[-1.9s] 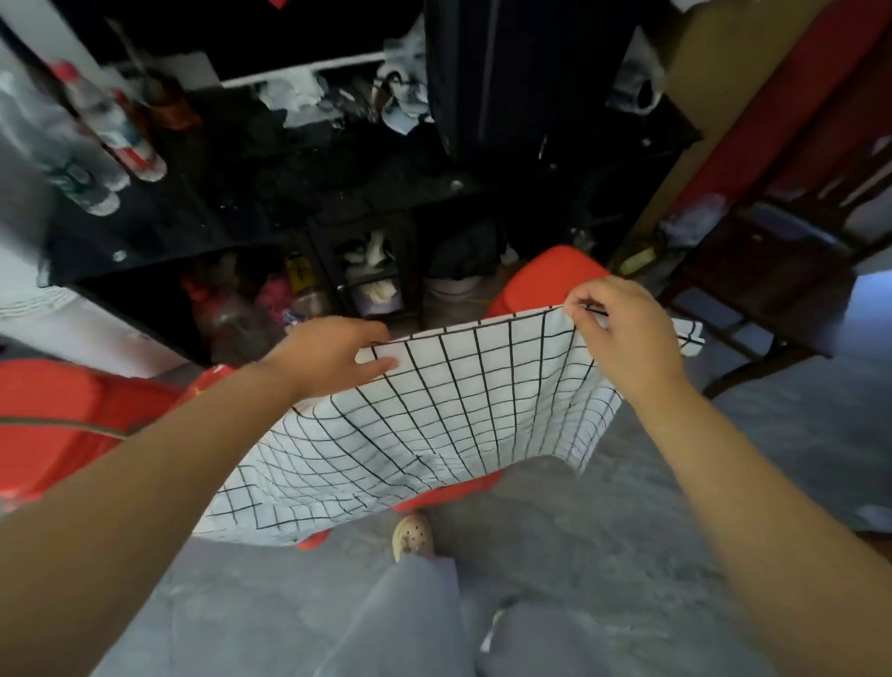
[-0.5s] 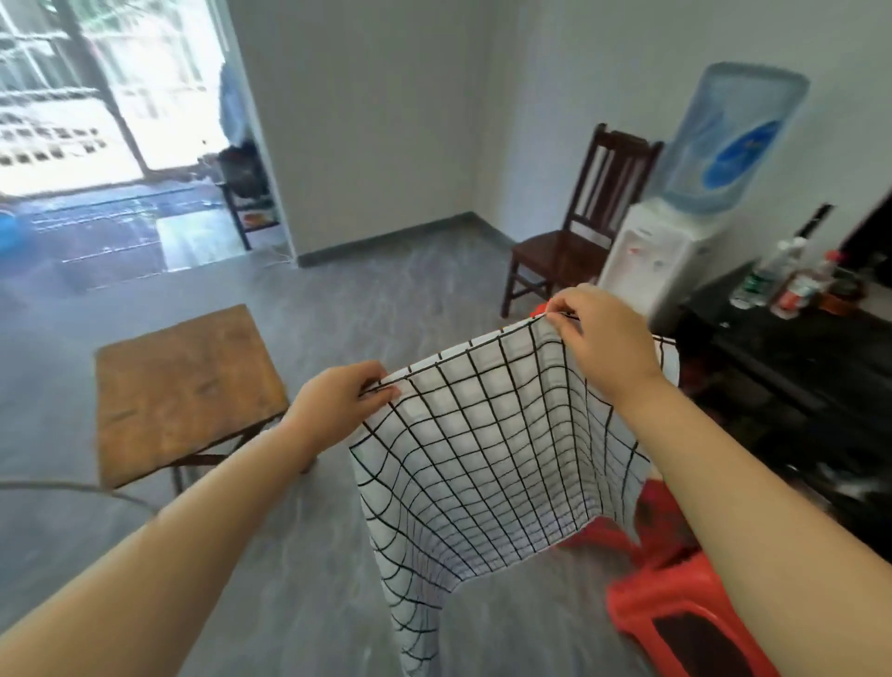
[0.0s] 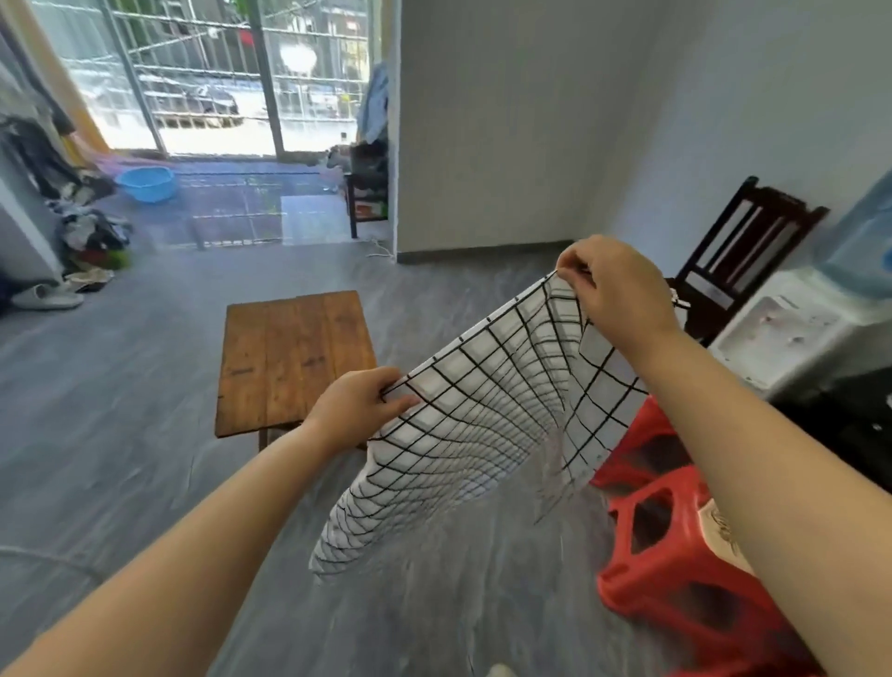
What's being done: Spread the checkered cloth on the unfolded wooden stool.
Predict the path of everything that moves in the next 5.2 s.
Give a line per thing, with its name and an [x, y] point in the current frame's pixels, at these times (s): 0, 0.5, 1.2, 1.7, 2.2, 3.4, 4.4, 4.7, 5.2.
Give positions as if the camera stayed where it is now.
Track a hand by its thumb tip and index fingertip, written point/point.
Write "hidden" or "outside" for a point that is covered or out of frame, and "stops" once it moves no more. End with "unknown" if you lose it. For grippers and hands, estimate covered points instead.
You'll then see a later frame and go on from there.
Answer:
white checkered cloth: [481, 412] [492, 335] [481, 311] [433, 274] [389, 190] [353, 160] [268, 182] [263, 208] [269, 245]
left hand: [418, 396]/[389, 405] [428, 335]/[420, 342] [480, 245]/[478, 245] [428, 214]/[421, 218] [377, 172]/[373, 177] [309, 125]/[305, 125] [172, 166]/[171, 164] [159, 204]/[157, 201] [169, 252]/[169, 251]
right hand: [563, 266]/[563, 271] [591, 197]/[592, 202] [481, 248]/[461, 230] [437, 202]/[436, 200] [413, 112]/[412, 109] [393, 97]/[393, 95] [337, 150]/[337, 151] [350, 181]/[350, 184] [368, 226]/[368, 228]

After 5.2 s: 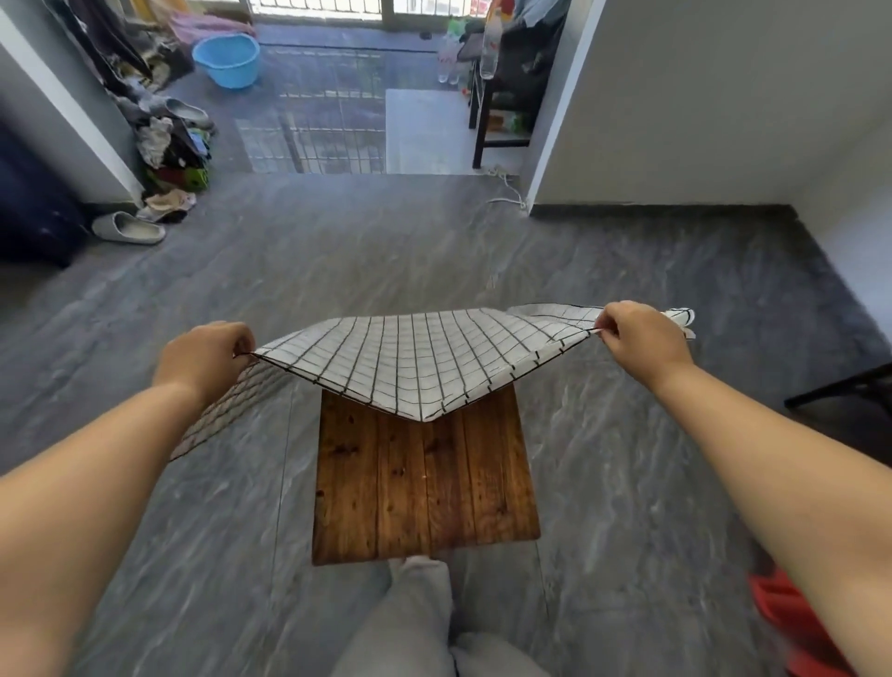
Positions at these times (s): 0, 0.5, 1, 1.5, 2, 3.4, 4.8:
white checkered cloth: [418, 356] [424, 403] [421, 426] [424, 429] [424, 424] [399, 409] [407, 417]
left hand: [247, 355]/[248, 356] [300, 494]/[305, 493] [276, 585]/[292, 579] [282, 628]/[295, 621] [328, 621]/[335, 570] [519, 545]/[533, 503] [563, 552]/[571, 516]
right hand: [605, 329]/[603, 330] [598, 478]/[598, 478] [578, 569]/[580, 571] [569, 605]/[566, 605] [542, 584]/[536, 567] [542, 578]/[570, 554] [587, 565]/[598, 545]

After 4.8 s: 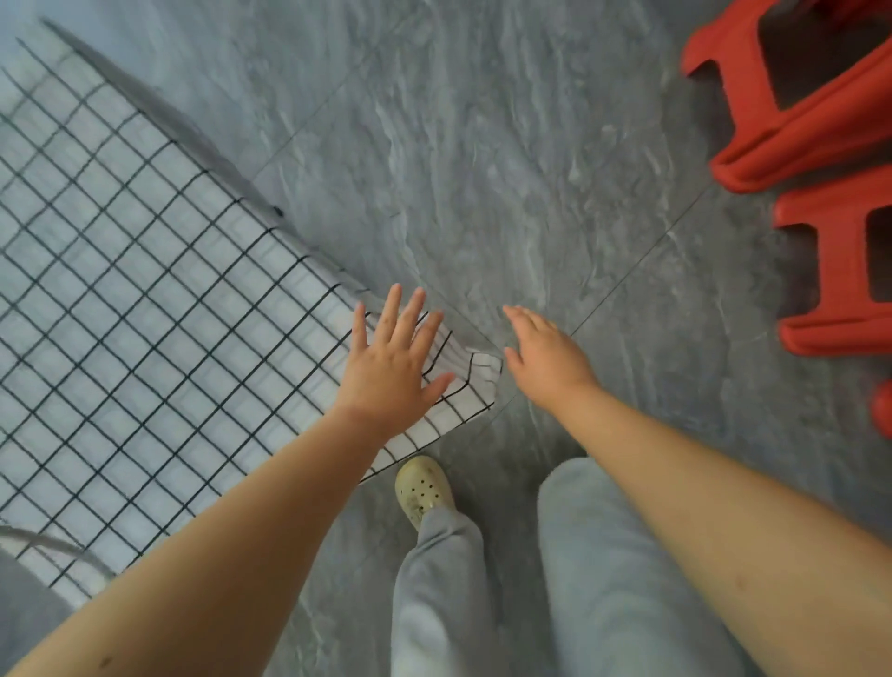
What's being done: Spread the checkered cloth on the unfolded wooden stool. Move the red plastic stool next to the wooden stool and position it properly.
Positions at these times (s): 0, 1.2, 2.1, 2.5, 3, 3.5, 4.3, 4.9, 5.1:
red stool with floral seat: [840, 265] outside outside [762, 219] [480, 122] [396, 136] [330, 246] stops
plain red plastic stool: [794, 105] [794, 105] [794, 105] [794, 105] [794, 105] [794, 105] [794, 105] outside outside
left hand: [456, 366]/[436, 302] outside outside outside/[824, 30] [488, 62]/[368, 41] [385, 130]/[268, 129] outside outside outside
right hand: [509, 341]/[510, 299] outside outside outside [582, 35]/outside [442, 18]/outside outside outside outside

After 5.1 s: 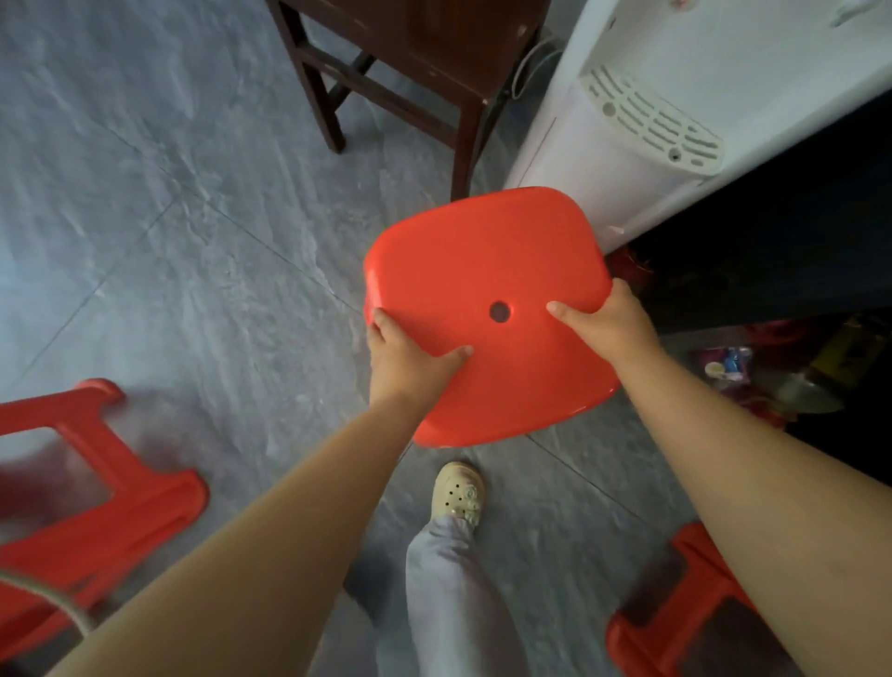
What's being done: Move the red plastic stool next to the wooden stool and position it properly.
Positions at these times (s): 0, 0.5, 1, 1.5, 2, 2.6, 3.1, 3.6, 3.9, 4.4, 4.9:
plain red plastic stool: [495, 315] [125, 262] hidden hidden hidden hidden outside outside outside outside outside
left hand: [470, 343]/[375, 304] outside unknown
right hand: [544, 305]/[594, 291] [15, 164]/[246, 157] unknown

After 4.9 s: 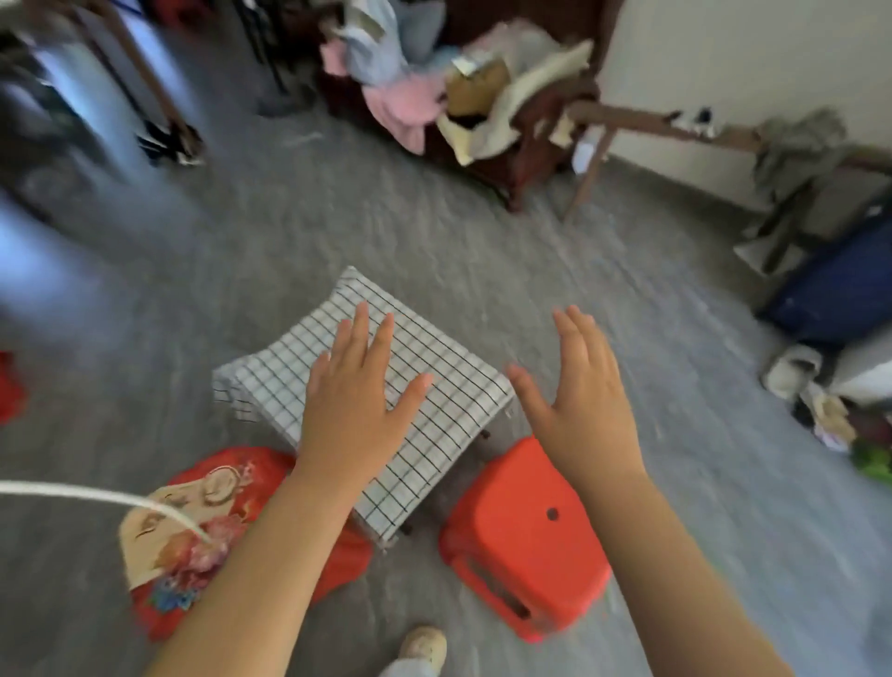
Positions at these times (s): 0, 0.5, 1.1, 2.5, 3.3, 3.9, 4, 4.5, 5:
plain red plastic stool: hidden outside outside outside outside outside outside [22, 285] [191, 266]
left hand: [429, 372]/[389, 306] outside unknown
right hand: [511, 363]/[556, 305] outside outside outside outside outside outside outside/[28, 261] [174, 261]/[204, 257]

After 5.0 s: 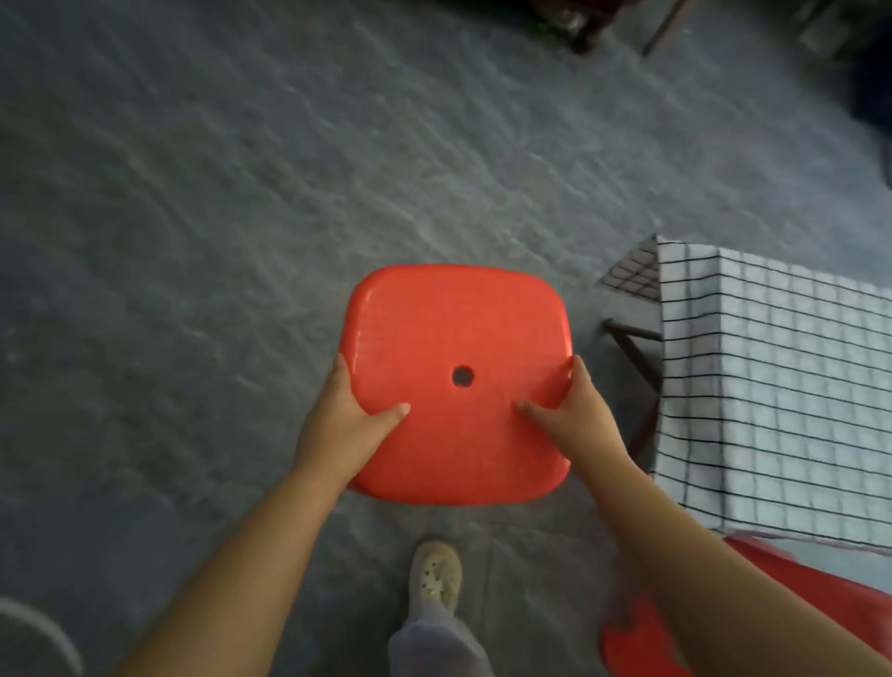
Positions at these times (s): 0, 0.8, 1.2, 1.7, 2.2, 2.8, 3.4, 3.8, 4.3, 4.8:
plain red plastic stool: [460, 382] [517, 339] stops
left hand: [412, 408]/[352, 349] [449, 359]/[404, 295] [93, 426]/[15, 370] outside outside unknown
right hand: [516, 405]/[556, 359] [534, 345]/[558, 299] [145, 407]/[180, 328] outside unknown

